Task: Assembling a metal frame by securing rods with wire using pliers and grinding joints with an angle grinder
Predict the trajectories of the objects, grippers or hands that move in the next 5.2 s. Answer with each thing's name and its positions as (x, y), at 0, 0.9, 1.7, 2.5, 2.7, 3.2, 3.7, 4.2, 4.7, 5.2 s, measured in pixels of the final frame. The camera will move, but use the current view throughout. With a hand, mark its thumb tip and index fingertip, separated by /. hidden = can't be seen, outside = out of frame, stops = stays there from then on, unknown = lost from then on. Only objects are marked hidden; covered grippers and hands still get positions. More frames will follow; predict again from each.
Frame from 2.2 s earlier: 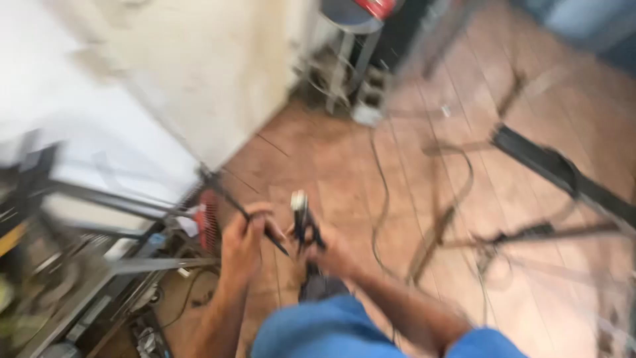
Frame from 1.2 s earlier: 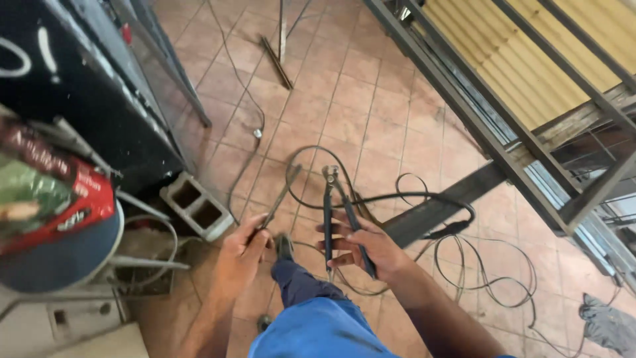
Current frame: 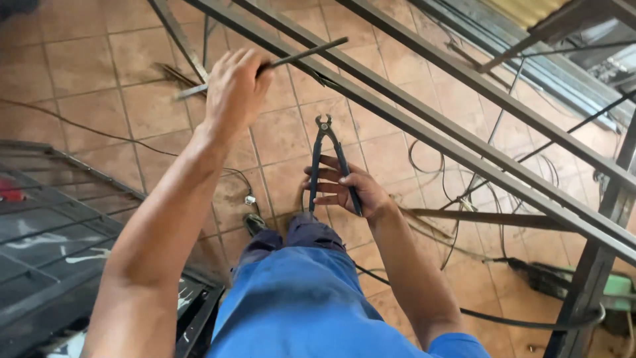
black-handled end-cutting pliers: (329, 161) (319, 130) (312, 136) (323, 147) (343, 176) (447, 298) outside outside outside hidden
long thin metal file: (264, 68) outside outside outside (294, 30) (503, 291) outside outside outside hidden
left hand: (271, 69)/(268, 66) (282, 36)/(267, 37) (285, 35)/(270, 39) (279, 54)/(267, 45) (307, 109)/(310, 112) (400, 242)/(410, 241) (557, 350)/(550, 341) (579, 352)/(571, 339) (529, 350)/(516, 341) (452, 265)/(450, 261)
right hand: (339, 182)/(314, 161) (320, 133)/(304, 139) (304, 138)/(299, 151) (319, 159)/(317, 141) (336, 182)/(334, 166) (434, 300)/(454, 296) outside outside (533, 345)/(556, 344) (453, 283)/(457, 270)

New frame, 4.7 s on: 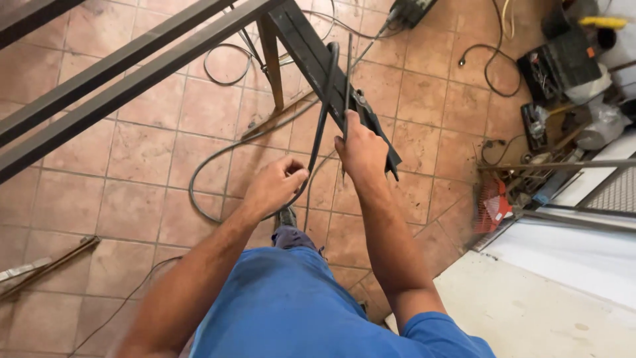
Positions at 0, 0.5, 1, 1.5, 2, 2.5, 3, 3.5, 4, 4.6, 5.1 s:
long thin metal file: (347, 107) hidden hidden hidden outside hidden hidden hidden hidden hidden hidden
left hand: (306, 173)/(305, 172) (148, 229)/(154, 221) outside outside outside outside (11, 328)/outside (7, 327)/outside (3, 327)/outside stops
right hand: (338, 142)/(347, 118) (181, 229)/(168, 218) outside outside outside (0, 292)/(42, 238) outside outside outside (82, 254)/(82, 230) outside

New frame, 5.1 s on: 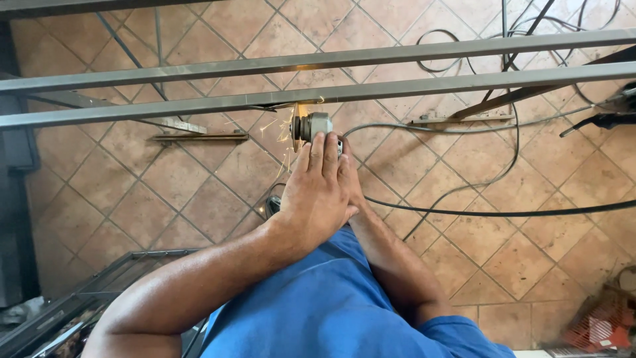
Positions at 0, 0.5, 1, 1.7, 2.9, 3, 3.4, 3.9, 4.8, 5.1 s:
angle grinder: (319, 149) (319, 150) (319, 148) (318, 146) (285, 143) stops
left hand: (355, 211)/(344, 157) (354, 214)/(344, 157) (354, 211)/(343, 154) (354, 208)/(343, 153) (321, 203)/(307, 148) (321, 202)/(307, 148) (321, 202)/(307, 147) (320, 201)/(307, 145) stops
right hand: (329, 165)/(338, 138) (324, 169)/(335, 142) (323, 160)/(334, 135) (324, 158)/(336, 130) (294, 152)/(307, 127) (294, 153)/(305, 128) (299, 157)/(311, 132) (320, 177)/(331, 153) (317, 188)/(330, 161) (316, 190)/(329, 162)

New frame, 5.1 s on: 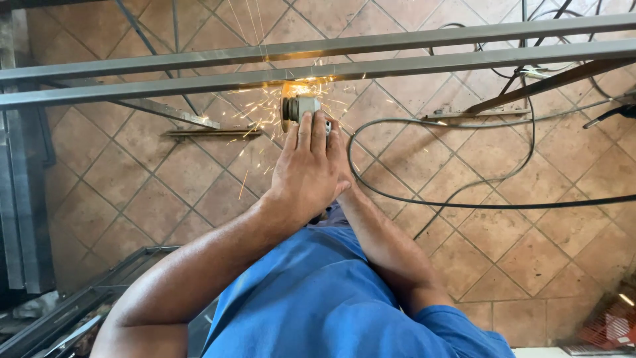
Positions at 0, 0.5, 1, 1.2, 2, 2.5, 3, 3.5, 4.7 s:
angle grinder: (310, 130) (308, 129) (307, 126) (307, 125) (250, 166) (40, 227) (19, 210) outside hidden
left hand: (347, 186)/(334, 133) (344, 186)/(331, 129) (344, 184)/(331, 127) (344, 184)/(330, 126) (258, 201)/(238, 187) (88, 249)/(50, 244) (63, 230)/(2, 222) (74, 235)/(40, 221) outside
right hand: (336, 182)/(349, 154) (335, 185)/(348, 157) (330, 191)/(345, 162) (303, 181)/(321, 148) (238, 177)/(245, 142) (76, 245)/(66, 201) (113, 262)/(105, 242) (134, 227)/(134, 226) outside

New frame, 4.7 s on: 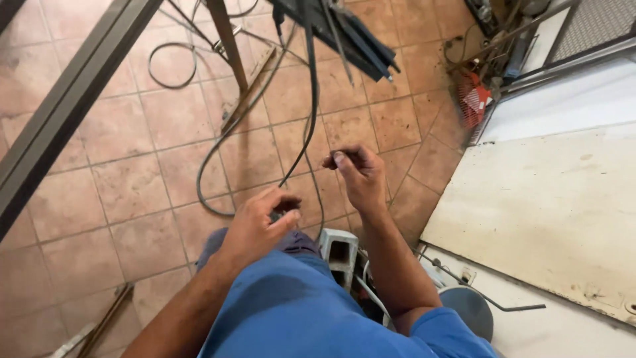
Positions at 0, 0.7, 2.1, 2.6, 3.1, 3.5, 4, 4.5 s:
black-handled end-cutting pliers: (366, 41) (360, 36) outside outside outside outside outside outside
left hand: (302, 214)/(300, 202) (304, 143)/(308, 133) outside outside outside outside outside outside
right hand: (336, 154)/(333, 154) (363, 68)/(382, 44) outside outside outside/(16, 357) outside outside outside

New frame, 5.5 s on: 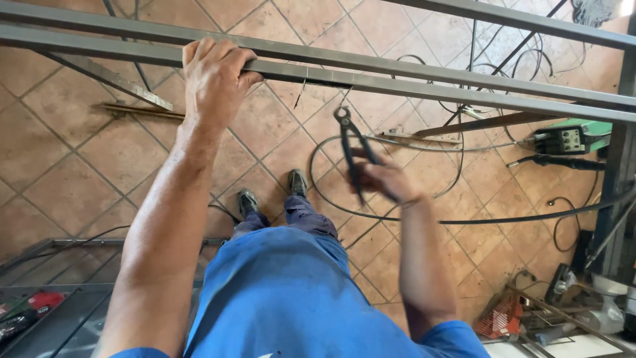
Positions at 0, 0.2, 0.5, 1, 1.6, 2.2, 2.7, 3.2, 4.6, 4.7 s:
black-handled end-cutting pliers: (357, 151) (377, 146) (369, 151) (341, 158) (371, 147) (295, 135) (375, 146) (309, 142) (343, 178) (325, 181)
thin metal strip: (346, 97) (350, 99) (349, 100) (349, 97) (347, 100) (339, 97) (347, 101) (339, 98) (323, 138) hidden
right hand: (367, 170)/(350, 153) (394, 154)/(376, 154) (381, 173)/(363, 160) (340, 167)/(324, 154) (374, 170)/(373, 158) (276, 132)/(265, 144) (376, 166)/(374, 160) (284, 145)/(280, 158) (349, 193)/(349, 195) (325, 197)/(316, 183)

